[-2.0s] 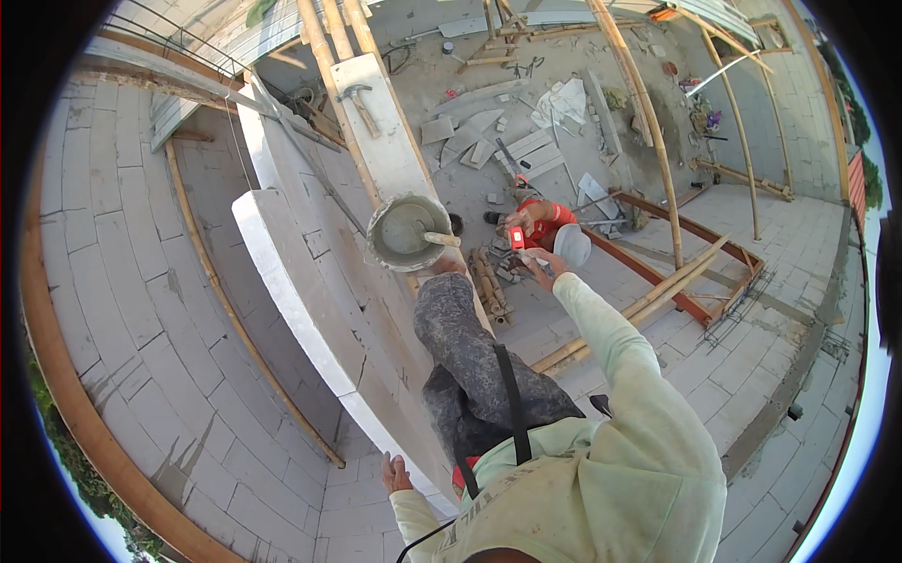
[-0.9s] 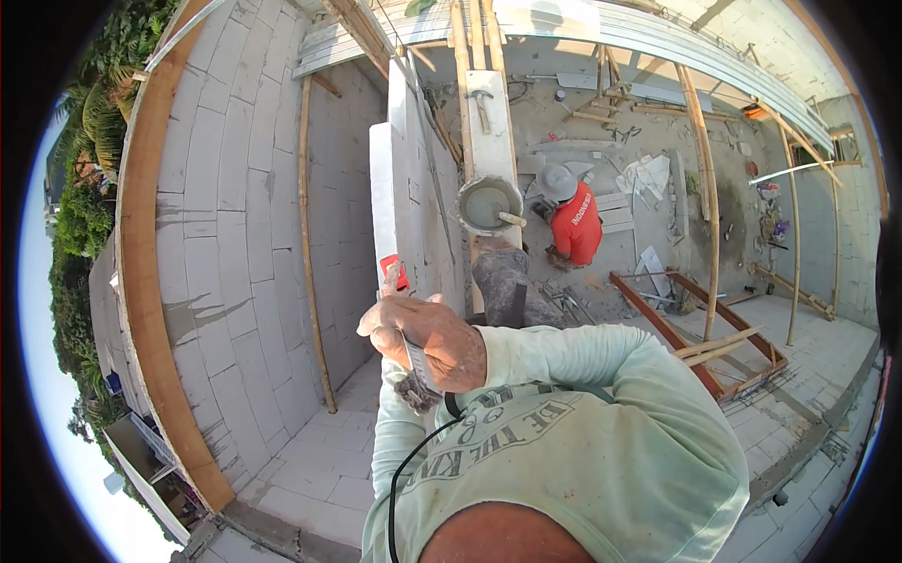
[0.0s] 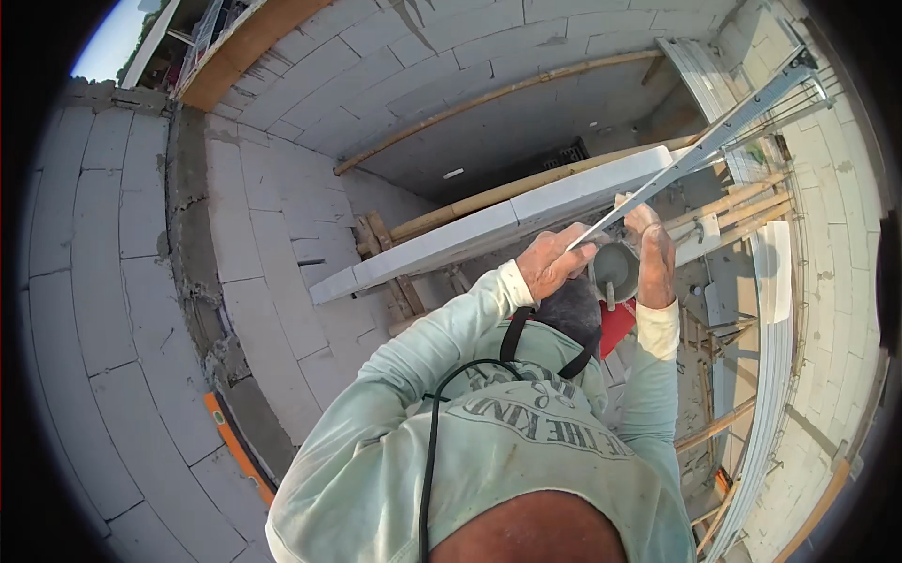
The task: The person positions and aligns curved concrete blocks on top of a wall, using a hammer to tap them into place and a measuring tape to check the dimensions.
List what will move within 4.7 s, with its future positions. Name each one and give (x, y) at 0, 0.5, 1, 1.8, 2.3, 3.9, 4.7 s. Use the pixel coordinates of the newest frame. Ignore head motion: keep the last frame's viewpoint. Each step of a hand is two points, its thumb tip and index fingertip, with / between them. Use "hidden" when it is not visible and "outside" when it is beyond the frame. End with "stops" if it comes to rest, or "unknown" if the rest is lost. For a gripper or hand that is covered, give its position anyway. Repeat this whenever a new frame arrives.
red tape measure: (630, 214) (574, 287) (521, 294) (576, 319) (561, 334) (571, 297) (594, 229)
left hand: (588, 244)/(598, 237) (580, 201)/(607, 215) (523, 165)/(550, 184) (534, 13)/(558, 22) (542, 96)/(543, 105) (576, 182)/(563, 165) (619, 187)/(614, 160)
right hand: (649, 227)/(630, 195) (600, 258)/(570, 246) (513, 272)/(497, 256) (555, 314)/(554, 301) (569, 310)/(559, 309) (585, 287)/(578, 286) (606, 222)/(600, 222)

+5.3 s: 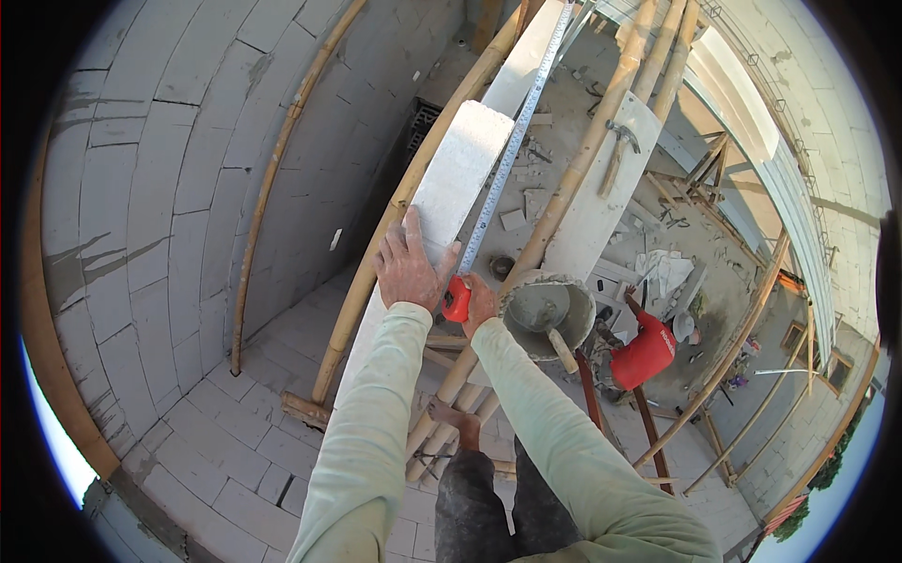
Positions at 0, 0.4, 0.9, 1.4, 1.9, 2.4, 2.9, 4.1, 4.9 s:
red tape measure: (457, 300) (439, 304) (448, 297) (429, 296) (419, 293) (414, 290) (411, 289) (429, 323) (467, 435)
right hand: (460, 282)/(457, 278) (445, 277)/(437, 278) (437, 291)/(441, 279) (433, 276)/(433, 275) (432, 270)/(427, 271) (427, 269)/(426, 267) (425, 268)/(426, 267) (439, 301)/(433, 299) (472, 419)/(468, 413)

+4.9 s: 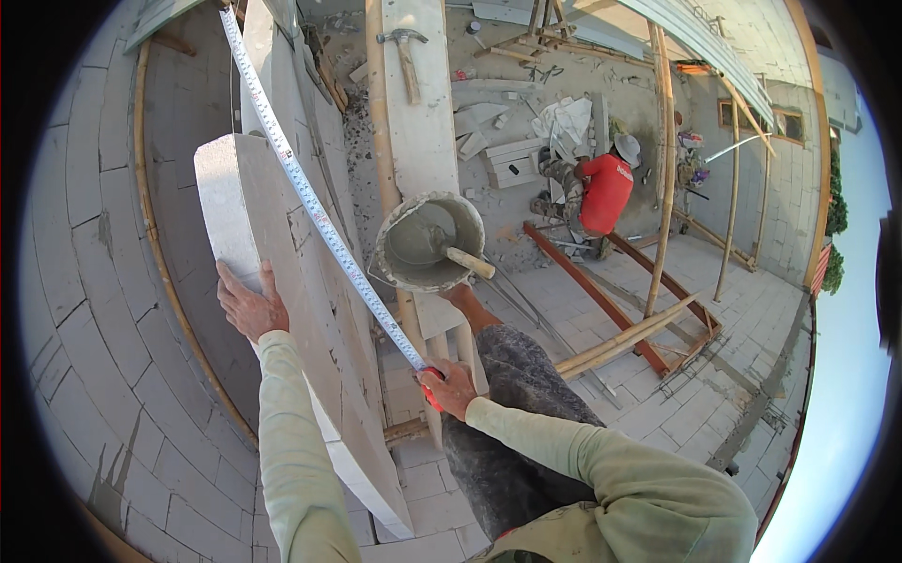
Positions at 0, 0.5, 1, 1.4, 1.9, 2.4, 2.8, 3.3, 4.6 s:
red tape measure: (431, 388) (476, 434) (540, 467) (576, 454) (627, 403) (611, 398) (615, 391) (634, 533) (537, 530)
left hand: (266, 260)/(217, 261) (259, 259)/(213, 256) (326, 419)/(278, 411) (394, 489)/(360, 486) (403, 509)/(378, 505) (388, 526)/(366, 523) (384, 505)/(348, 482) (726, 539)/(717, 483) (488, 554)/(489, 543)
right hand: (422, 372)/(421, 367) (466, 420)/(461, 414) (528, 453)/(519, 447) (579, 438)/(567, 435) (641, 381)/(632, 378) (614, 377)/(608, 378) (617, 369)/(605, 365) (633, 493)/(611, 478) (520, 521)/(510, 501)

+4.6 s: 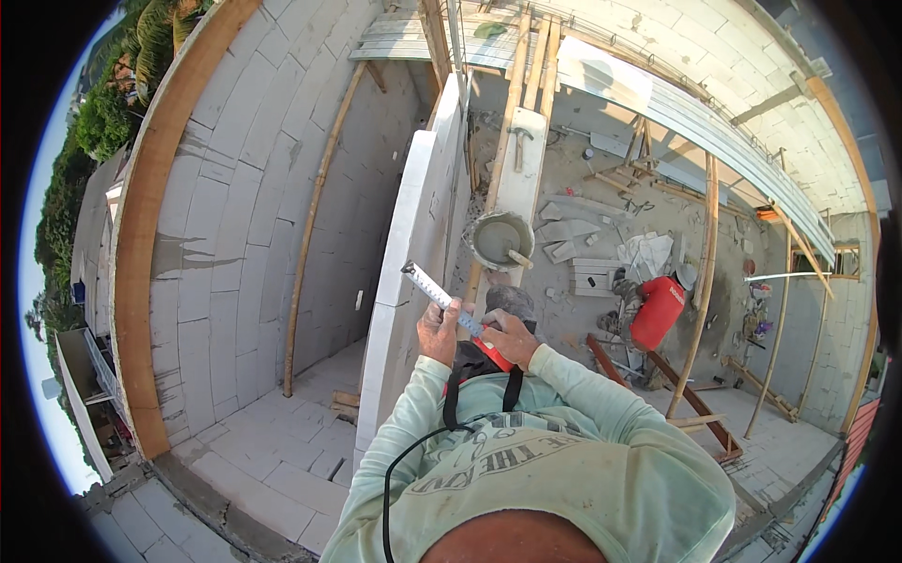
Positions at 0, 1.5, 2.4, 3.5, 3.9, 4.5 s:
red tape measure: (492, 346) (518, 252) (567, 243) (595, 239) (615, 213) (568, 125)
left hand: (458, 301)/(461, 303) (490, 234)/(492, 228) (398, 318)/(403, 321) (407, 340)/(406, 343) (386, 287)/(382, 289) (396, 189)/(383, 197)
right hand: (484, 329)/(484, 323) (506, 247)/(508, 238) (564, 226)/(561, 228) (611, 218)/(599, 219) (631, 199)/(612, 200) (579, 122)/(573, 130)

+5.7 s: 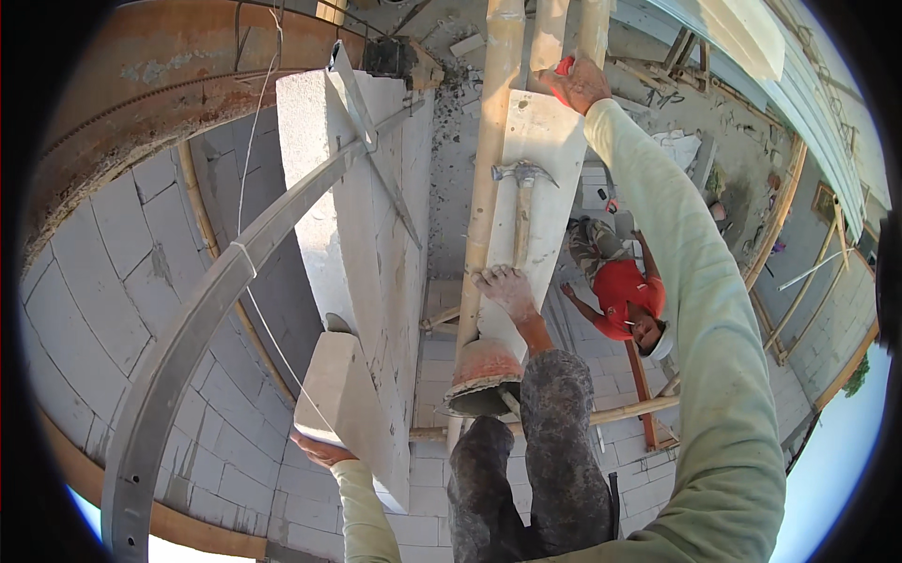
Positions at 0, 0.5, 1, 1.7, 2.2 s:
red tape measure: (562, 77) (514, 59) hidden hidden (532, 55)
small cut white concrete block: hidden hidden (598, 239) (587, 262) (607, 285)
left hand: (293, 433)/(304, 420) (313, 429)/(294, 429) (295, 434)/(295, 422) (301, 432)/(284, 427) (291, 430)/(300, 411)
right hand: (539, 74)/(571, 60) (508, 55)/(522, 45) (637, 189)/(663, 176) (614, 262)/(587, 230) (637, 295)/(635, 254)

